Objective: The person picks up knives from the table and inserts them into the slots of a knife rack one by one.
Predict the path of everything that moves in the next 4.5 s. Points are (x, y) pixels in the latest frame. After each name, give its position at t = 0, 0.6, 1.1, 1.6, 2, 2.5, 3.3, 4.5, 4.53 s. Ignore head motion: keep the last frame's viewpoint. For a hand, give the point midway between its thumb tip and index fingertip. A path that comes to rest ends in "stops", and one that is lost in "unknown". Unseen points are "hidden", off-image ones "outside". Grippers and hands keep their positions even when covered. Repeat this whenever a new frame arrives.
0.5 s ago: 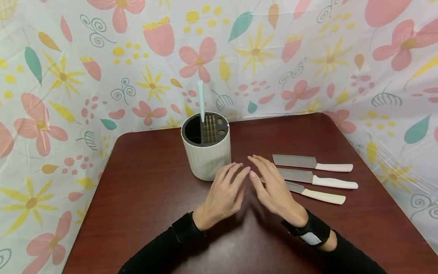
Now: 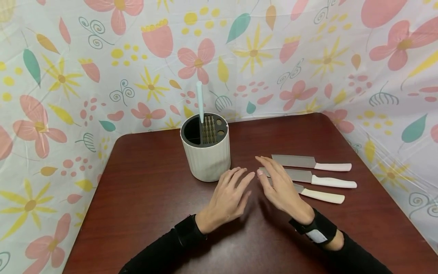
left hand: (258, 183) (265, 189) (272, 196) (277, 201) (281, 206) (287, 215) (289, 223) stops
right hand: (264, 165) (286, 154) (304, 149) (319, 151) (332, 156) (339, 162) (337, 167) stops

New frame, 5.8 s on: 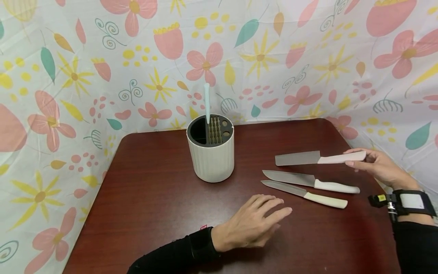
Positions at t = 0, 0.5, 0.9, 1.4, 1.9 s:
pink-handled knife with a rectangular blade: (320, 158) (316, 153) (307, 147) (298, 142) (298, 143)
left hand: (291, 217) (291, 210) (284, 191) (274, 172) (272, 165)
right hand: (354, 160) (348, 149) (332, 139) (314, 132) (308, 133)

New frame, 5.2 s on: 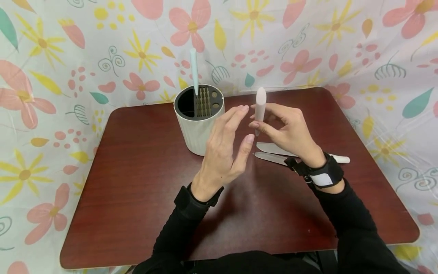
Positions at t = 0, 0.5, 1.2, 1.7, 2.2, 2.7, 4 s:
pink-handled knife with a rectangular blade: (258, 129) (250, 130) (248, 131) (250, 133) (248, 135) (247, 140) (237, 144)
left hand: (257, 122) (258, 121) (258, 122) (263, 124) (263, 128) (259, 135) (248, 139)
right hand: (259, 120) (251, 128) (250, 131) (253, 133) (252, 134) (249, 142) (239, 148)

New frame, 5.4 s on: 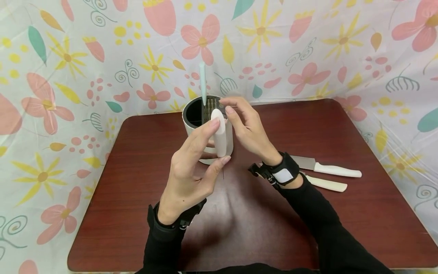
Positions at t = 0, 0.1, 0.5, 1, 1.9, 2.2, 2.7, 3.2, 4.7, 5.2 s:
pink-handled knife with a rectangular blade: (222, 151) (219, 151) (212, 147) (203, 142) (189, 130) (186, 124) (187, 113) (188, 108) (200, 113) (204, 120)
left hand: (232, 142) (230, 141) (220, 133) (209, 129) (189, 122) (182, 115) (181, 105) (183, 98) (203, 98) (209, 105)
right hand: (230, 106) (227, 105) (223, 101) (221, 102) (226, 104) stops

